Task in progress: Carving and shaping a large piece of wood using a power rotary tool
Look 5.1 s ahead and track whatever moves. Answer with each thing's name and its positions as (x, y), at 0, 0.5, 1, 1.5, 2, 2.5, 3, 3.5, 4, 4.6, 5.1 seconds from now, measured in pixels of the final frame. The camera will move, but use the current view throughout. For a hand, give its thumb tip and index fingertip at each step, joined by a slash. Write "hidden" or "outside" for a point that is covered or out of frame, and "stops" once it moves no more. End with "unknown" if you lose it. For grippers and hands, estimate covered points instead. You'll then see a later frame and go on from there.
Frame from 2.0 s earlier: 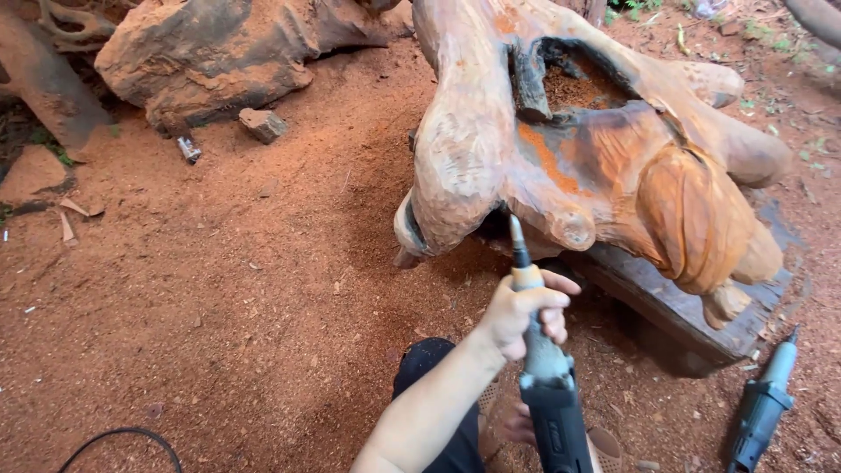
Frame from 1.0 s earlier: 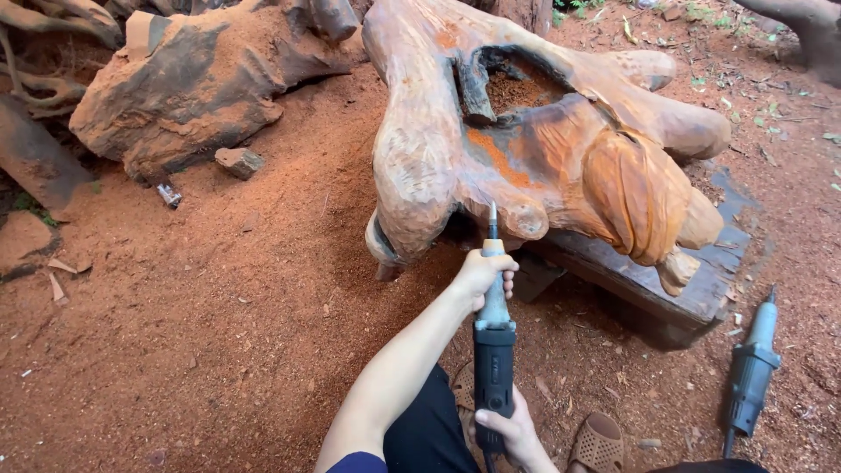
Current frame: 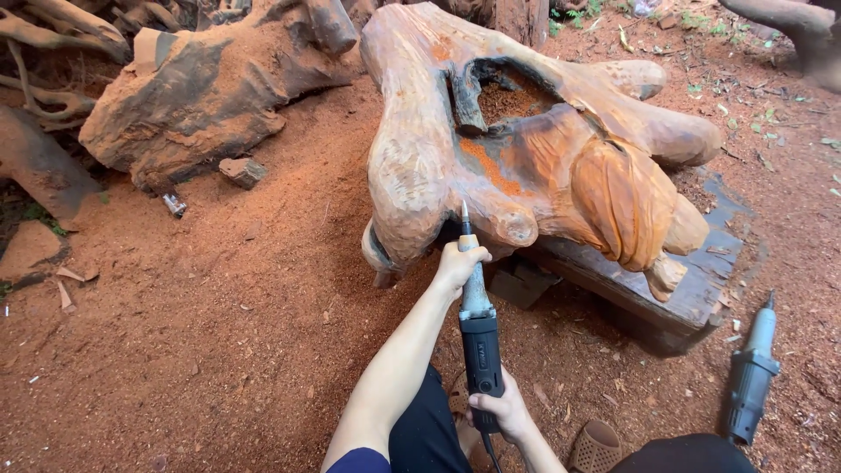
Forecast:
black and silver rotary carving tool: (478, 323) (478, 322) (477, 319) (478, 317) (480, 315) (485, 316) (490, 315) (489, 314) (485, 314) (486, 311) (492, 310)
left hand: (486, 255)/(481, 256) (484, 254)/(479, 256) (481, 252)/(476, 253) (480, 251)/(475, 250) (473, 250)/(472, 248) (468, 251)/(469, 244) (467, 252)/(465, 249) (479, 245)/(476, 245) (483, 246)/(478, 247) (490, 241)/(486, 241) (484, 239)/(482, 240)
right hand: (475, 400)/(474, 370) (478, 398)/(476, 366) (478, 395)/(476, 362) (481, 390)/(479, 352) (487, 385)/(487, 348) (504, 389)/(503, 347) (516, 390)/(514, 341) (500, 391)/(498, 346) (492, 394)/(487, 360) (486, 389)/(487, 365) (499, 389)/(499, 345)

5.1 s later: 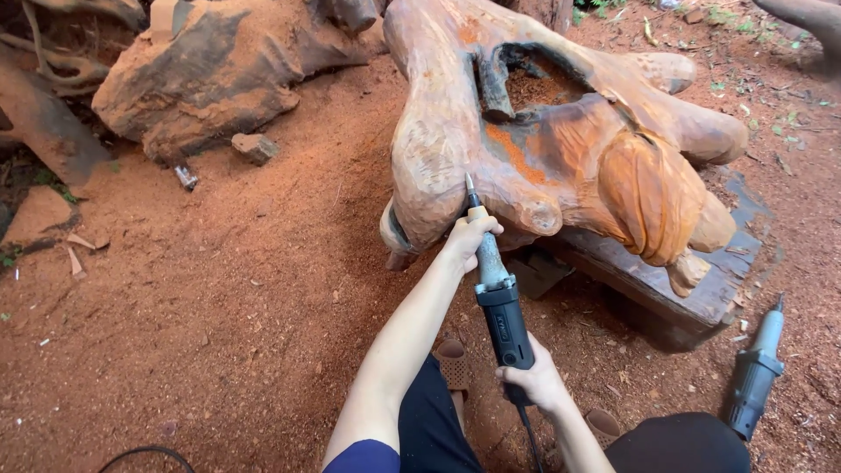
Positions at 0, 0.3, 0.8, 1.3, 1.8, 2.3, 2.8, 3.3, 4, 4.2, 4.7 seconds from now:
left hand: (494, 225)/(492, 226) (487, 224)/(486, 223) (466, 228)/(471, 226) (455, 230)/(469, 218) (455, 228)/(466, 218) (475, 225)/(474, 226) (467, 220)/(470, 221) (477, 219)/(477, 222) (462, 212)/(469, 212) (461, 213)/(468, 211) (454, 219)/(470, 216)
right hand: (501, 375)/(503, 332) (514, 372)/(517, 334) (515, 370)/(516, 325) (525, 365)/(520, 318) (515, 366)/(513, 322) (497, 376)/(499, 348) (501, 369)/(502, 339) (493, 370)/(498, 350) (520, 354)/(514, 317) (526, 352)/(519, 316) (528, 348)/(525, 319)

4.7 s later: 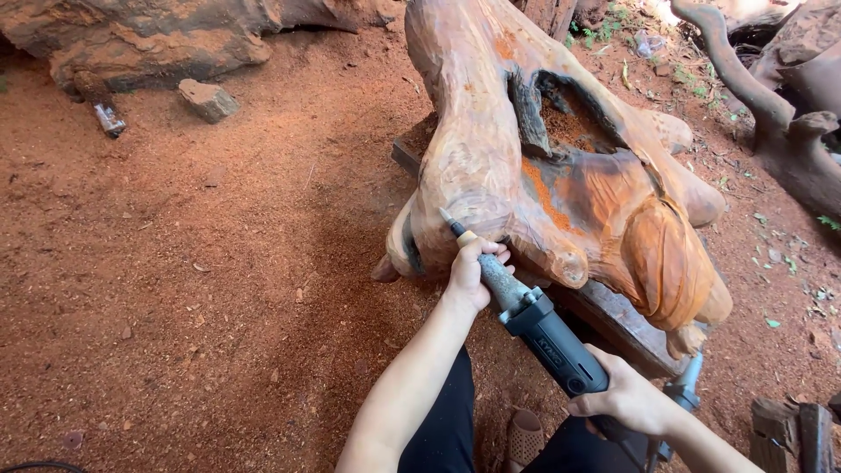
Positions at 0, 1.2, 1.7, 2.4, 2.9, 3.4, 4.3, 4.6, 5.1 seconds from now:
black and silver rotary carving tool: (536, 325) (506, 325) (512, 323) (499, 367) (523, 374) (518, 373) (509, 370) (509, 361) (502, 342)
left hand: (489, 246)/(499, 242) (499, 254)/(499, 257) (495, 252)/(498, 252) (510, 291)/(527, 288) (559, 304)/(549, 296) (554, 308)/(543, 300) (549, 309)/(539, 305) (538, 300)/(530, 302) (524, 279)/(515, 281)
right hand: (575, 409)/(562, 370) (526, 420)/(519, 388) (542, 418)/(524, 373) (497, 467)/(498, 409) outside/(498, 432) (492, 472)/(496, 428) (489, 455)/(491, 410) (490, 442)/(490, 404) (484, 412)/(487, 376)

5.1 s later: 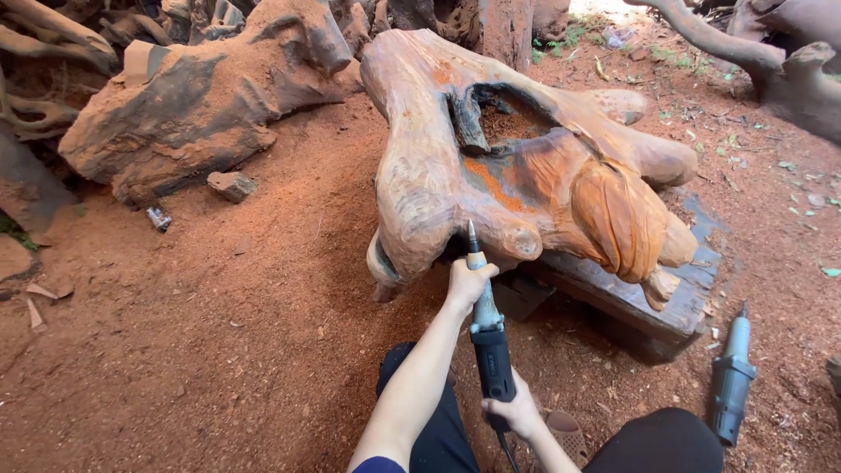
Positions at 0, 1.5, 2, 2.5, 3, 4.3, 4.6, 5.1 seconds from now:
black and silver rotary carving tool: (488, 332) (477, 315) (475, 318) (481, 317) (493, 321) (515, 344) stops
left hand: (493, 268)/(486, 273) (487, 268)/(474, 260) (484, 269)/(478, 269) (492, 272)/(485, 274) (506, 277)/(502, 272) (524, 283)/(517, 275) (520, 281)/(515, 259) (514, 277)/(517, 266)
right hand: (484, 402)/(486, 370) (462, 380)/(475, 350) (461, 380)/(475, 347) (469, 378)/(485, 349) (478, 385)/(495, 356) (504, 428)/(517, 394) (508, 430)/(520, 393) (520, 431)/(535, 381)

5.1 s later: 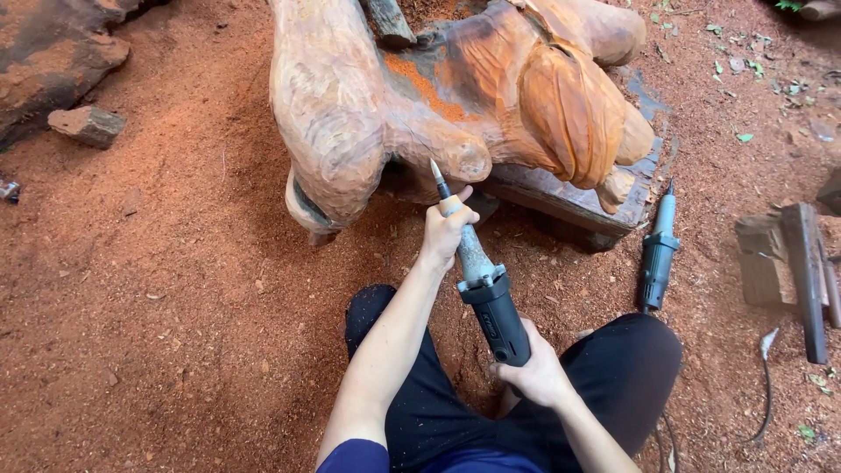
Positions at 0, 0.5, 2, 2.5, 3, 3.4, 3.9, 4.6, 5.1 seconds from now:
black and silver rotary carving tool: (482, 282) (502, 285) (570, 160) (543, 67) (383, 170) (437, 83) (437, 87) (436, 78) (443, 90)
left hand: (473, 217)/(475, 201) (487, 215)/(483, 201) (539, 126)/(544, 121) (530, 60)/(539, 71) (491, 69)/(479, 95) (499, 78)/(494, 87) (499, 86)/(494, 91) (498, 90)/(491, 97) (498, 95)/(490, 100)
right hand: (497, 374)/(507, 319) (523, 379)/(519, 330) unknown

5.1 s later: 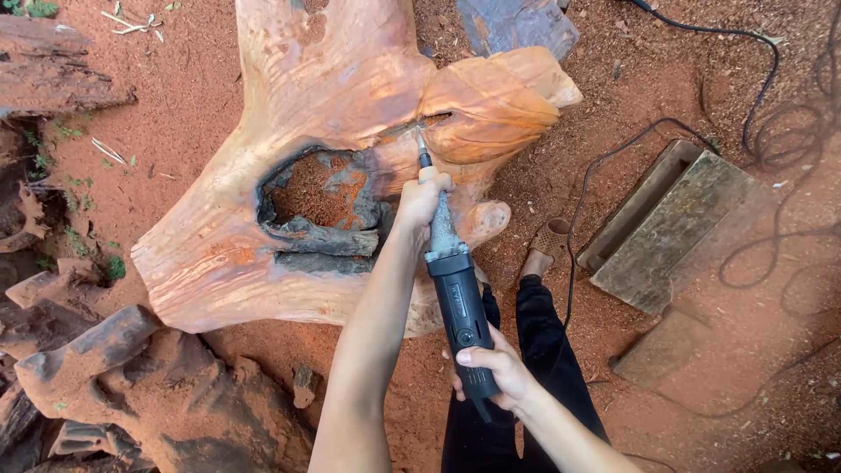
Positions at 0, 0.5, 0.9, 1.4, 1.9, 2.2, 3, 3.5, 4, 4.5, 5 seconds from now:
black and silver rotary carving tool: (451, 268) (463, 276) (480, 277) (496, 278) (510, 279) (515, 279) (530, 274) (537, 269) (544, 265) (553, 262) (562, 261)
left hand: (447, 185)/(445, 189) (455, 192)/(454, 197) (466, 192)/(464, 198) (474, 198)/(469, 202) (485, 200)/(479, 204) (487, 203)/(490, 206) (497, 202)/(494, 202) (501, 198)/(497, 198) (505, 195)/(503, 194) (511, 194)/(509, 193) (516, 197)/(514, 195)
right hand: (464, 359)/(454, 325) (482, 365)/(470, 327) (510, 362)/(490, 324) (532, 358)/(515, 327) (549, 356)/(531, 326) (555, 357)/(535, 326) (578, 344)/(556, 317) (587, 337)/(563, 311) (594, 332)/(571, 306) (607, 324)/(579, 298) (620, 324)/(589, 296)

